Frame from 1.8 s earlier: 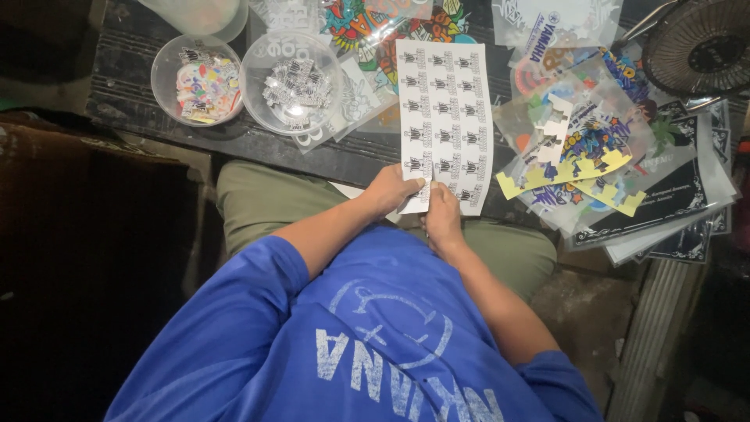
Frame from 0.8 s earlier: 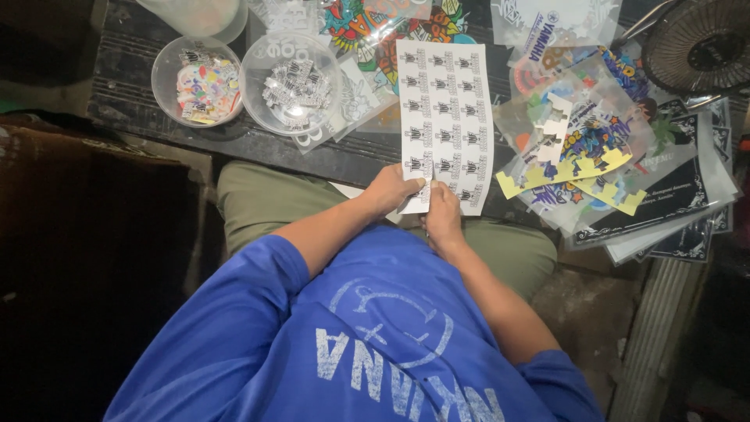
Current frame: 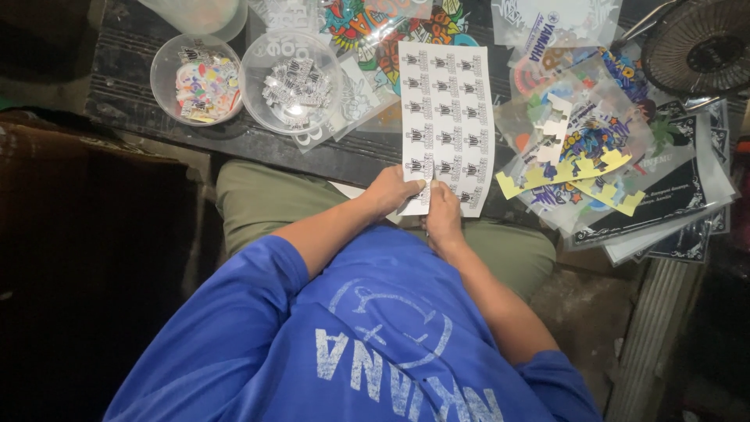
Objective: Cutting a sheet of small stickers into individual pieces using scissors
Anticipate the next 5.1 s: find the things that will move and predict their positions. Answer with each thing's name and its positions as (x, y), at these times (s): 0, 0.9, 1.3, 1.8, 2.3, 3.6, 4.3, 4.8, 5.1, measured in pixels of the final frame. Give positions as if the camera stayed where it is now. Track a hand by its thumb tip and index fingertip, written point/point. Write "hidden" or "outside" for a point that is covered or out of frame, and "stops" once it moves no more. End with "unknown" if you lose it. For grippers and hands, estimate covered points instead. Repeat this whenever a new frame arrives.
white sticker sheet with black logos: (446, 129) (448, 130) (447, 130) (448, 131) (450, 131) (436, 131) (425, 116) (429, 125) (429, 130)
small scissors: (429, 209) (429, 209) (429, 208) (429, 208) (429, 207) (424, 198) (492, 196) (456, 196) (435, 206)
left hand: (424, 186)/(416, 177) (426, 186)/(419, 178) (429, 187)/(420, 179) (426, 189)/(420, 181) (427, 189)/(420, 180) (417, 160)/(409, 156) (411, 142)/(405, 136) (424, 150)/(418, 133) (419, 147)/(414, 136)
right hand: (434, 182)/(420, 194) (436, 182)/(422, 195) (436, 183)/(421, 195) (437, 183)/(423, 197) (435, 182)/(421, 194) (416, 197)/(413, 197) (485, 190)/(481, 183) (453, 191)/(443, 185) (439, 189)/(417, 200)

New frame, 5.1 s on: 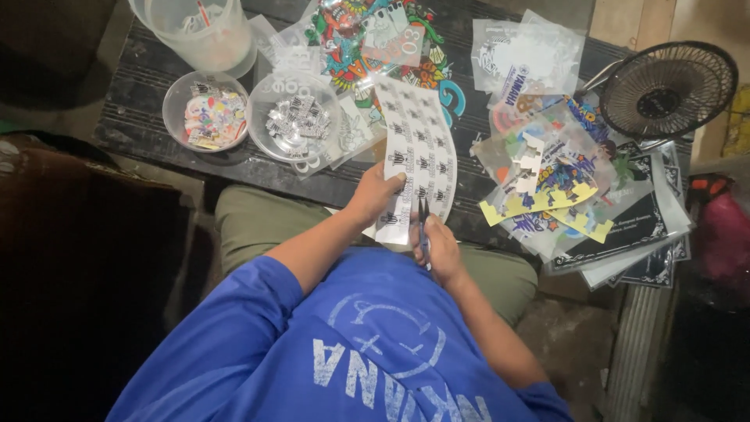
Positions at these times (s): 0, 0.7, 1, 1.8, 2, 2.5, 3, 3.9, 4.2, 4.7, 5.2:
left hand: (409, 176)/(405, 166) (408, 180)/(402, 173) (402, 179)/(401, 176) (403, 190)/(398, 188) (407, 192)/(400, 189) (403, 186)/(396, 186) (400, 187)/(395, 188) (412, 188)/(406, 191) stops
right hand: (428, 214)/(407, 225) (420, 217)/(413, 234) (419, 216)/(412, 229) (413, 216)/(403, 229) (415, 217)/(401, 226) (414, 213)/(400, 230) (414, 216)/(403, 234) (420, 217)/(407, 230) stops

